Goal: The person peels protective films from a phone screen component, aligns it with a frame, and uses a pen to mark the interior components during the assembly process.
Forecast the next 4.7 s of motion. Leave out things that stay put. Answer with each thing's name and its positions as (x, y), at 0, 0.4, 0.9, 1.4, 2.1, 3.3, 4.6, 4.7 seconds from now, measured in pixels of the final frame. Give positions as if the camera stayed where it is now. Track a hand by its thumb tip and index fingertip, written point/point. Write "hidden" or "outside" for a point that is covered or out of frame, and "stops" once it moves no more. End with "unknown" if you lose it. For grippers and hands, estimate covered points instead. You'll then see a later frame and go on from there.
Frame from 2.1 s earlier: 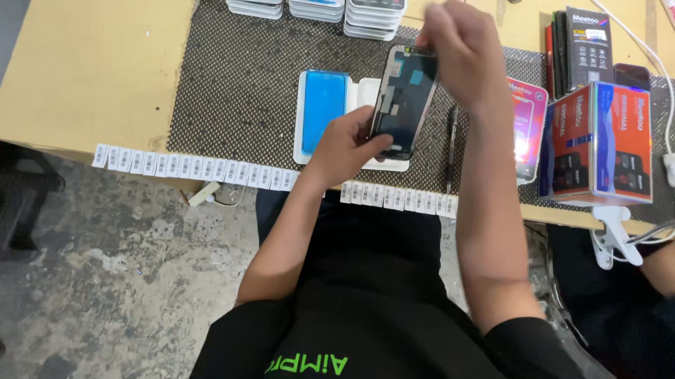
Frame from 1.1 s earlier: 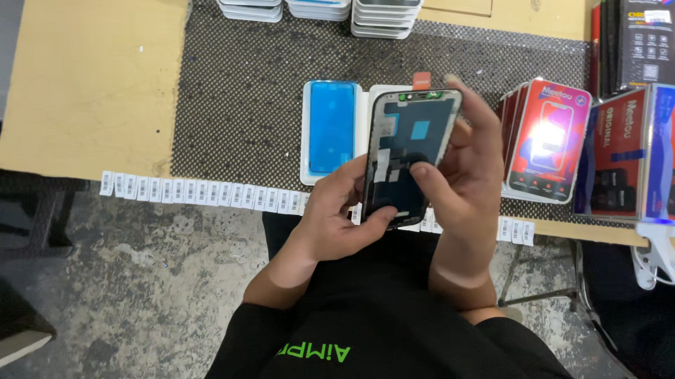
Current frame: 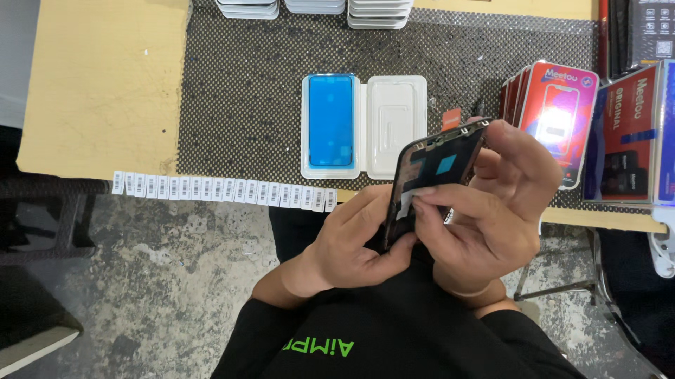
black phone screen assembly with orange tab: (429, 180) (436, 174) (433, 164) (431, 156) (420, 163) (424, 161) (399, 148) (398, 147)
left hand: (412, 233)/(402, 190) (416, 215)/(414, 185) (414, 210)/(412, 176) (409, 199)/(414, 169) (412, 204)/(405, 169) (410, 205)/(409, 167) (399, 198)/(387, 155) (396, 197)/(384, 154)
right hand: (423, 187)/(428, 193) (427, 180)/(434, 191) (427, 176)/(433, 189) (423, 170)/(437, 174) (412, 173)/(422, 184) (423, 164)/(433, 172) (394, 178)/(405, 182) (389, 177)/(407, 181)

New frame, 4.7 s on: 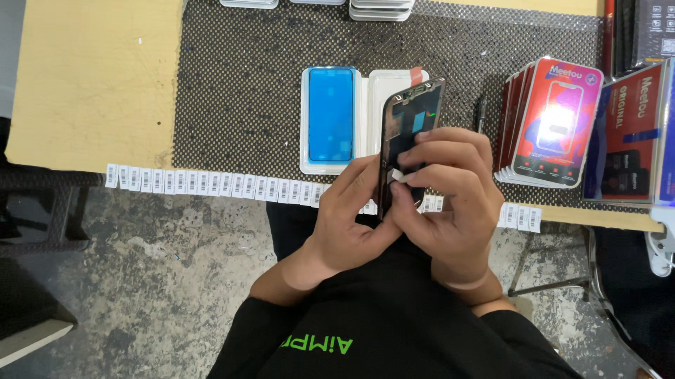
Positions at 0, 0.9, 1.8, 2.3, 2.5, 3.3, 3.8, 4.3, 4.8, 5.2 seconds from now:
black phone screen assembly with orange tab: (405, 144) (400, 129) (400, 133) (381, 127) (372, 117) (413, 130) (420, 135) (426, 136) (447, 142) (447, 138)
left hand: (401, 195)/(390, 152) (403, 179)/(386, 132) (390, 173)/(393, 127) (381, 162)/(372, 117) (374, 157)/(358, 110) (366, 137)/(347, 82) (375, 137)/(368, 88) (382, 139)/(376, 97) (406, 147)/(404, 129) (394, 148)/(386, 152)
right hand: (396, 176)/(414, 181) (401, 165)/(437, 175) (407, 149)/(442, 138) (413, 147)/(440, 131) (414, 142)/(437, 124) (420, 151)/(418, 136) (424, 148)/(425, 130) (407, 148)/(428, 98) (425, 140)/(455, 109) (421, 139)/(456, 113)

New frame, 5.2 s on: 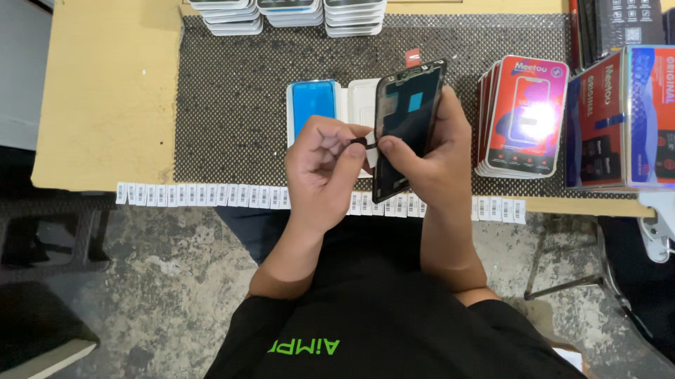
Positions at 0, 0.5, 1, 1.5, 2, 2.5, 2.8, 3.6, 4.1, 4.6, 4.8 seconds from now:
black phone screen assembly with orange tab: (406, 131) (407, 129) (405, 135) (405, 137) (405, 136) (405, 132) (405, 131) (384, 146) (381, 151) stops
left hand: (356, 142)/(350, 147) (348, 143)/(348, 148) (348, 151)/(348, 151) (346, 153)/(348, 152) (349, 150)/(356, 161) (358, 148)/(370, 157) (340, 143)/(365, 152) (356, 148)/(331, 129) (356, 154)/(340, 133) (357, 153)/(344, 129) (356, 147)/(342, 130)
right hand: (385, 134)/(415, 108) (386, 131)/(415, 109) (384, 137)/(415, 113) (385, 138)/(412, 116) (385, 137)/(414, 114) (390, 133)/(416, 112) (395, 130)/(418, 115) (399, 138)/(397, 124) (394, 153)/(398, 128) (387, 154)/(393, 126) (387, 154)/(392, 130)

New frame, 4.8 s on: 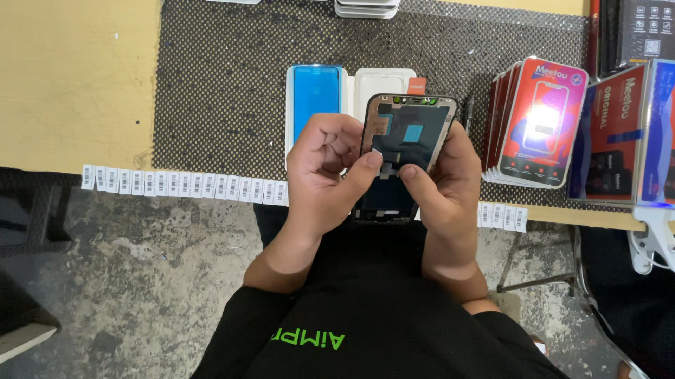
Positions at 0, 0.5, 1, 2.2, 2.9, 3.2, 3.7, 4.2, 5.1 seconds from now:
black phone screen assembly with orange tab: (400, 159) (397, 160) (422, 146) (425, 139) (443, 142) (445, 141) (442, 142) (393, 154) (402, 154)
left hand: (376, 152)/(361, 131) (374, 147)/(358, 136) (375, 155)/(376, 146) (377, 158)/(393, 154) (392, 176)/(409, 162) (392, 183)/(410, 167) (395, 182)/(415, 169) (378, 171)/(369, 157) (384, 161)/(382, 152)
right hand: (407, 161)/(414, 134) (408, 164)/(413, 140) (430, 152)/(441, 125) (431, 142)/(442, 124) (454, 143)/(464, 122) (455, 146)/(469, 114) (439, 160)/(484, 111) (395, 169)/(409, 132) (406, 158)/(420, 122)

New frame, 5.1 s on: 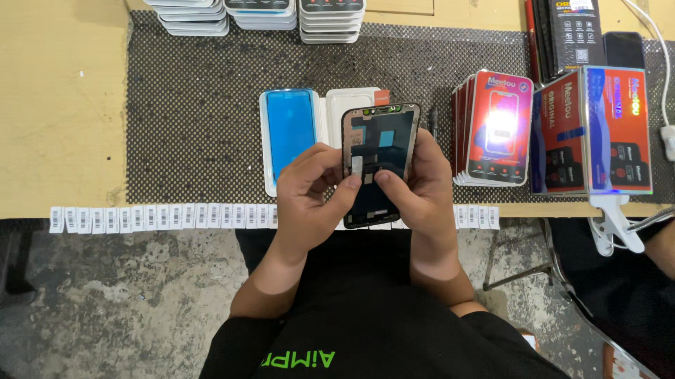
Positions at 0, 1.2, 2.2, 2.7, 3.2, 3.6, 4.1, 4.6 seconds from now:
black phone screen assembly with orange tab: (377, 166) (371, 170) (394, 134) (376, 108) (382, 102) (381, 102) (383, 103) (383, 116)
left hand: (361, 174)/(358, 167) (360, 170)/(350, 184) (357, 179)/(354, 130) (342, 173)/(334, 121) (363, 179)/(336, 116) (347, 183)/(336, 120) (345, 183)/(337, 120) (344, 179)/(346, 128)
right hand: (382, 170)/(390, 135) (376, 178)/(384, 135) (412, 154)/(437, 81) (373, 183)/(417, 97) (393, 177)/(426, 96) (392, 177)/(426, 99) (408, 173)/(431, 99) (414, 156)/(431, 106)

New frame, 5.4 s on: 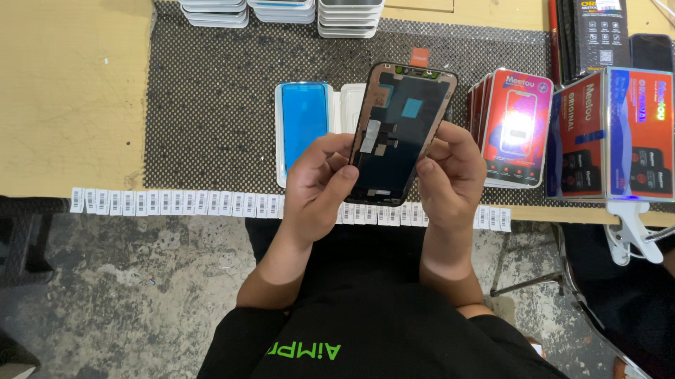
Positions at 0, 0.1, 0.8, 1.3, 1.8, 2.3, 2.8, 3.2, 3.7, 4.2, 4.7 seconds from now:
black phone screen assembly with orange tab: (398, 135) (401, 139) (383, 169) (382, 168) (394, 180) (387, 191) (378, 191) stops
left hand: (354, 168)/(362, 142) (355, 168)/(364, 147) (351, 167)/(368, 162) (352, 166)/(370, 167) (371, 175)/(378, 184) (354, 154)/(361, 186) (344, 154)/(348, 113) (348, 157)/(363, 137) (347, 156)/(363, 141) (346, 157)/(360, 135) (344, 162)/(353, 131)
right hand: (425, 161)/(428, 120) (430, 164)/(427, 131) (417, 173)/(410, 161) (417, 169)/(407, 153) (446, 151)/(431, 148) (422, 150)/(415, 153) (413, 150)/(409, 118) (411, 153)/(407, 125) (410, 155)/(402, 136) (404, 155)/(386, 147) (414, 157)/(400, 143)

